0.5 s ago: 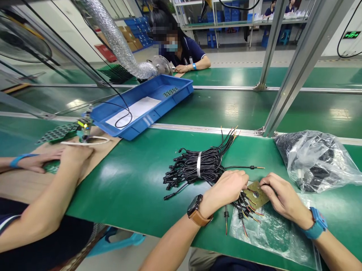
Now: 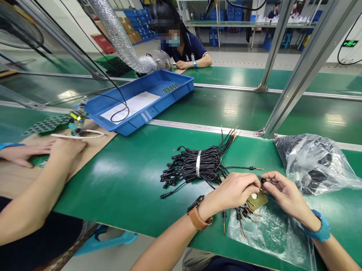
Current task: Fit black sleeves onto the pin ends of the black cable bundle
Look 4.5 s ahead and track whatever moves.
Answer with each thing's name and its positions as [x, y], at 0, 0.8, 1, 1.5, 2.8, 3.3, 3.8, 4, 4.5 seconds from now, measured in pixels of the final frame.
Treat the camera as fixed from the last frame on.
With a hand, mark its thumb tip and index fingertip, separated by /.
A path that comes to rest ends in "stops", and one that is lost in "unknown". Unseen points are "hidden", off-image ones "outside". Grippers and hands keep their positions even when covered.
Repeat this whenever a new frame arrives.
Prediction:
black cable with pin end: [260, 188] [258, 183] [259, 183] [255, 181] [252, 181] [250, 181] stops
small black sleeve: [263, 181] [262, 184] [262, 184] [260, 181] [255, 182] [253, 182] stops
left hand: [257, 189]/[259, 190] [257, 183]/[256, 187] [257, 183]/[256, 188] [250, 181]/[249, 184] [248, 179]/[248, 184] [246, 180]/[245, 188] [243, 177]/[245, 183] stops
right hand: [264, 184]/[261, 179] [264, 187]/[261, 185] [263, 188]/[259, 185] [262, 186]/[259, 183] [254, 185]/[250, 183] [252, 184]/[249, 184] [252, 184]/[251, 183] [251, 185]/[250, 184] [249, 184]/[247, 184]

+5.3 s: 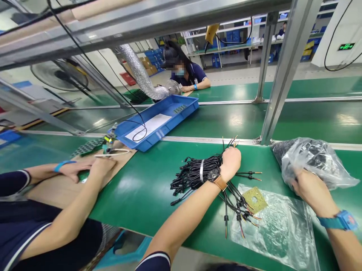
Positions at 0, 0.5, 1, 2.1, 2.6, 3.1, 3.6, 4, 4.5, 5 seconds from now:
black cable with pin end: hidden hidden [241, 152] [247, 194] [247, 195] [244, 193] [246, 192] [246, 190] [245, 191] [253, 198]
left hand: [233, 157]/[235, 157] [232, 156]/[231, 154] [235, 157]/[237, 156] [241, 187]/[244, 193] [243, 192]/[241, 197] [239, 190]/[240, 197] [240, 190]/[242, 196] [240, 190]/[241, 195] [241, 191]/[243, 195] [250, 196]/[251, 199]
right hand: [293, 178]/[292, 176] [296, 178]/[291, 177] [295, 177]/[292, 179] [258, 188]/[257, 188] [257, 188]/[256, 187] [248, 204]/[248, 203] [252, 200]/[250, 201] [253, 198]/[252, 201] [252, 198]/[251, 201] [258, 188]/[255, 186]

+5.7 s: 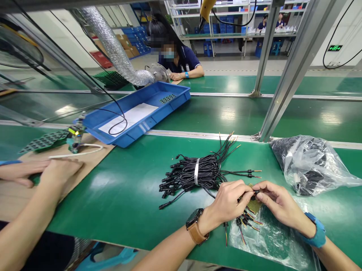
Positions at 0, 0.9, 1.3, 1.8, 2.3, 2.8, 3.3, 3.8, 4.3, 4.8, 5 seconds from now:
black cable with pin end: [247, 195] [248, 193] [248, 192] [247, 189] [246, 186] [245, 186] [247, 187] [244, 187] [244, 185] [244, 186] [240, 188]
small black sleeve: [256, 193] [254, 193] [254, 192] [250, 190] [249, 187] [247, 188] [249, 188] [247, 188] [247, 186] [246, 187] [243, 190]
left hand: [250, 192]/[250, 197] [248, 191]/[247, 198] [249, 192]/[249, 196] [243, 187]/[243, 193] [243, 185]/[244, 190] [240, 185]/[241, 192] [242, 185]/[243, 191] [239, 185]/[241, 190] [240, 183]/[242, 189] [239, 184]/[241, 192] [238, 187]/[242, 191]
right hand: [257, 195]/[252, 192] [257, 195]/[252, 193] [256, 195]/[251, 194] [253, 192]/[251, 192] [250, 190]/[247, 191] [249, 191]/[248, 193] [248, 191]/[246, 191] [248, 190]/[247, 192] [248, 189]/[246, 190] [246, 190]/[244, 190] [273, 188]/[275, 192]

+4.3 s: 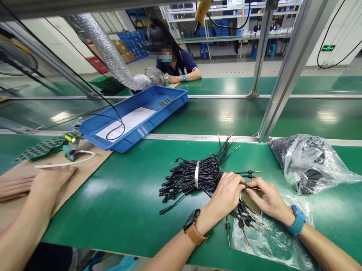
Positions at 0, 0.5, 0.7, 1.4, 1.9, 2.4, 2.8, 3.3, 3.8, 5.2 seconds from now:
black cable with pin end: hidden hidden hidden hidden [247, 189] [247, 191] [245, 193] [242, 195] [245, 188] [245, 192]
small black sleeve: hidden hidden hidden hidden [299, 175] [268, 186] [259, 188] hidden hidden [261, 186]
left hand: [241, 184]/[243, 190] [240, 185]/[242, 193] [239, 188]/[243, 192] [237, 156]/[236, 154] [240, 185]/[242, 188] [236, 190]/[242, 193] [237, 189]/[241, 194] [236, 188]/[239, 194] [239, 187]/[241, 191] [238, 189]/[240, 191]
right hand: [249, 190]/[248, 191] [248, 191]/[245, 190] [274, 187]/[276, 191] [292, 173]/[292, 177] [295, 174]/[297, 176] [273, 187]/[275, 194] [260, 188]/[259, 194] [255, 209]/[255, 210] [258, 205]/[257, 206] [262, 189]/[262, 189]

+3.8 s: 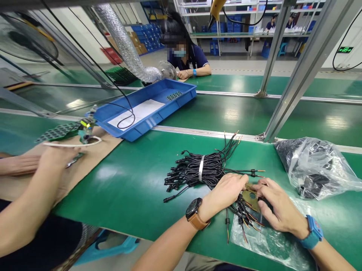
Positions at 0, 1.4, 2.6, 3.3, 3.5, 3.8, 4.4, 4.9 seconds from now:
black cable with pin end: [247, 186] [247, 190] [255, 189] [255, 191] [256, 191] [256, 189] [251, 184] [250, 185]
small black sleeve: hidden [264, 186] [260, 190] [259, 190] [259, 190] [259, 189] [256, 186] [252, 186]
left hand: [241, 185]/[243, 189] [240, 186]/[242, 189] [254, 190]/[255, 192] [253, 190]/[251, 196] [253, 190]/[250, 195] [255, 191]/[252, 195] [247, 185]/[246, 188] [246, 183]/[245, 189]
right hand: [259, 203]/[258, 205] [264, 189]/[264, 189] [261, 193]/[258, 190] [262, 194]/[257, 191] [261, 194]/[258, 191] [262, 193]/[258, 192] [259, 191]/[256, 189] [253, 188]/[249, 190]

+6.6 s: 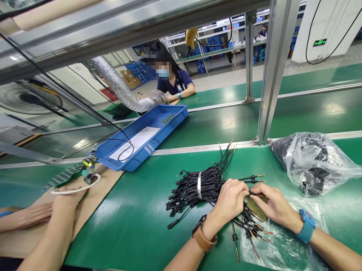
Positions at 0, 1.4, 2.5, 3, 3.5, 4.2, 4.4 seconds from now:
black cable with pin end: [249, 193] [247, 191] [244, 192] [240, 191] hidden hidden hidden
black cable with pin end: hidden hidden hidden [223, 166] [257, 188] [258, 194] [256, 193]
left hand: [245, 191]/[246, 197] [243, 190]/[245, 194] [241, 191]/[245, 194] [221, 171]/[224, 163] [250, 197]/[255, 192] [251, 198]/[250, 201] [249, 197]/[249, 201]
right hand: [253, 196]/[252, 199] [252, 195]/[249, 193] [266, 204]/[258, 191] unknown

